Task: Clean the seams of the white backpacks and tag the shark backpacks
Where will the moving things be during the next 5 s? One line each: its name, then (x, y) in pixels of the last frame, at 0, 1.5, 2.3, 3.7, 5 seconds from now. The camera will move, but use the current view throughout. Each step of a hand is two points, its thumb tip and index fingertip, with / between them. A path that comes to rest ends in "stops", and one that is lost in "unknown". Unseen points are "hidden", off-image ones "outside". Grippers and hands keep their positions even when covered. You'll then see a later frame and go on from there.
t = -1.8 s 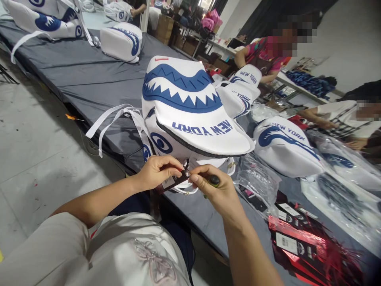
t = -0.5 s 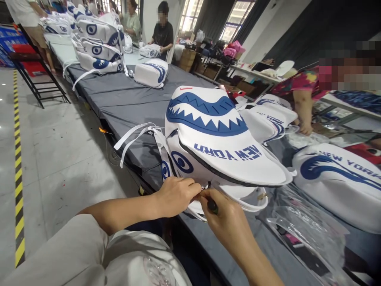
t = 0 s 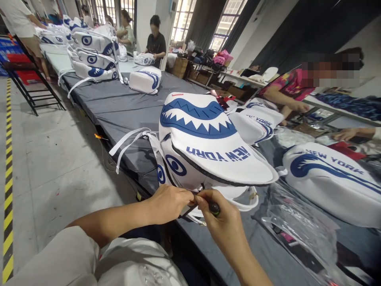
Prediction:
white shark backpack: (208, 141) (208, 141) (208, 141) (188, 118) hidden
green pen-shaped tool: (213, 208) (217, 212) (226, 218) (187, 186) hidden
black and red hang tag: (188, 210) (192, 203) (192, 208) (165, 175) hidden
left hand: (188, 200)/(191, 204) (191, 202)/(192, 205) (201, 206)/(201, 210) (181, 137)/(185, 132) unknown
right hand: (199, 197)/(198, 200) (204, 198)/(203, 199) (210, 202)/(211, 206) (181, 176)/(182, 170) unknown

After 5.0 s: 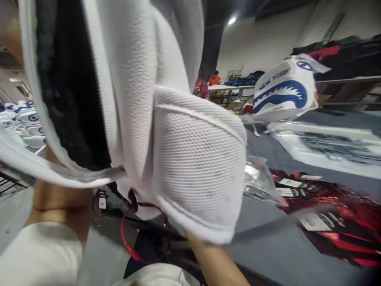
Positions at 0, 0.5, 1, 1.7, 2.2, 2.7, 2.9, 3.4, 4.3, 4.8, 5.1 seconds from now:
white shark backpack: hidden hidden (176, 204) (175, 206) (176, 202) (171, 203) (169, 203) (168, 204) (171, 196) (179, 185) (179, 184)
green pen-shaped tool: hidden hidden hidden (215, 198) (215, 187) (199, 188) (200, 187) (198, 190) (217, 171) (239, 204) (232, 211)

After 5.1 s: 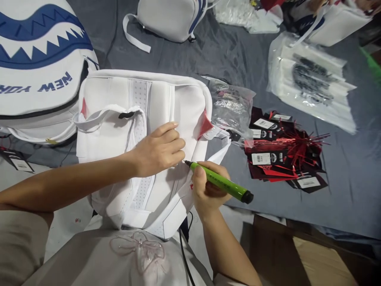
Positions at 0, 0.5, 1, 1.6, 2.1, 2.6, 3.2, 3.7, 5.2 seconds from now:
white shark backpack: (143, 151) (142, 147) (141, 146) (142, 155) (139, 182) hidden (146, 198) (146, 240) (145, 194)
green pen-shaped tool: (219, 181) (216, 176) (213, 170) (211, 168) (203, 170) hidden (186, 181) (158, 227) (161, 176)
left hand: (180, 152)/(173, 157) (178, 150)/(172, 155) (179, 151)/(172, 154) (178, 150)/(170, 153) (176, 160)/(169, 153) unknown
right hand: (194, 169)/(195, 165) (191, 163)/(192, 162) (191, 158)/(191, 159) (188, 158)/(188, 160) (189, 164)/(187, 164) unknown

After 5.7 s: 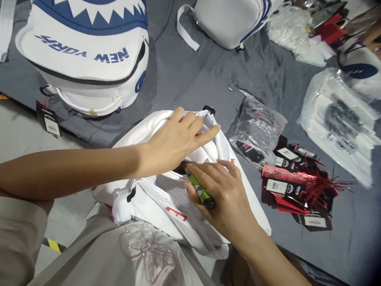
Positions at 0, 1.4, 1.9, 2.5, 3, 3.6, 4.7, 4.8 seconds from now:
white shark backpack: (179, 187) (173, 184) (181, 195) (183, 204) (177, 197) (173, 193) (171, 187) (173, 188)
green pen-shaped tool: (199, 187) (196, 184) (198, 186) (181, 182) (173, 167) (171, 166) (165, 163) (168, 161)
left hand: (185, 144)/(218, 126) (187, 149)/(217, 128) (172, 153)/(217, 124) (155, 144)/(192, 122) (150, 141)/(176, 107) (147, 139)/(175, 108) (150, 138)/(172, 106) (152, 136)/(172, 105)
right hand: (186, 181)/(185, 170) (186, 175)/(182, 169) (187, 176)/(183, 169) (171, 177)/(167, 170) (165, 165)/(161, 156) (161, 161)/(159, 153) (160, 161)/(153, 152) (163, 160)/(157, 154)

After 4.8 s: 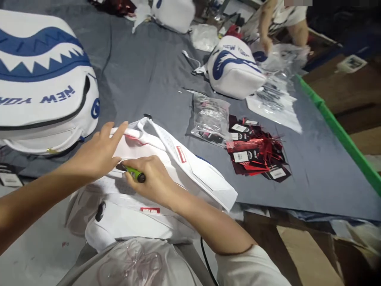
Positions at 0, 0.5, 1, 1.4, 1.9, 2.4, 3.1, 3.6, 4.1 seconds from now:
white shark backpack: (146, 195) (154, 187) (159, 186) (159, 186) (161, 198) (147, 210) (141, 210) (136, 212) (137, 210)
green pen-shaped tool: (133, 172) (218, 146) (220, 143) (221, 140) (224, 134) (169, 157) (155, 150) (146, 157) (128, 153)
small black card: hidden hidden hidden hidden (207, 131) (145, 149) (130, 155) (135, 158) hidden
left hand: (116, 156)/(124, 125) (118, 153)/(123, 124) (121, 151)/(125, 123) (121, 152)/(124, 123) (120, 154)/(126, 124) (112, 157)/(126, 125) (112, 156)/(125, 126) (112, 156)/(107, 129) (115, 174)/(98, 139)
right hand: (127, 174)/(121, 170) (217, 145)/(215, 142) (211, 137)/(208, 133) (204, 138)/(199, 136) (209, 134)/(207, 131) (160, 153)/(148, 153) (140, 151)/(137, 153) (146, 157)/(137, 159) (126, 158)/(120, 158)

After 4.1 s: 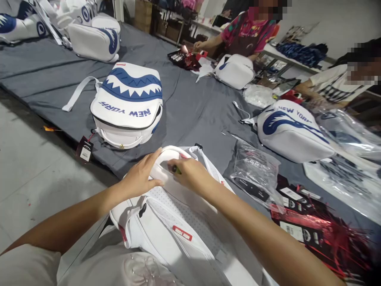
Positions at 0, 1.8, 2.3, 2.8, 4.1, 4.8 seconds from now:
white shark backpack: (185, 222) (211, 153) (237, 94) stops
white shark backpack: (129, 103) (129, 103) (129, 103) (146, 115) (175, 196) (176, 187)
green pen-shaped tool: (176, 169) hidden hidden hidden (230, 205) (214, 197)
left hand: (160, 182)/(162, 149) (193, 169)/(210, 167) (185, 131)/(186, 109) (159, 117)/(153, 113) (213, 203)/(217, 189) (206, 181)/(203, 177)

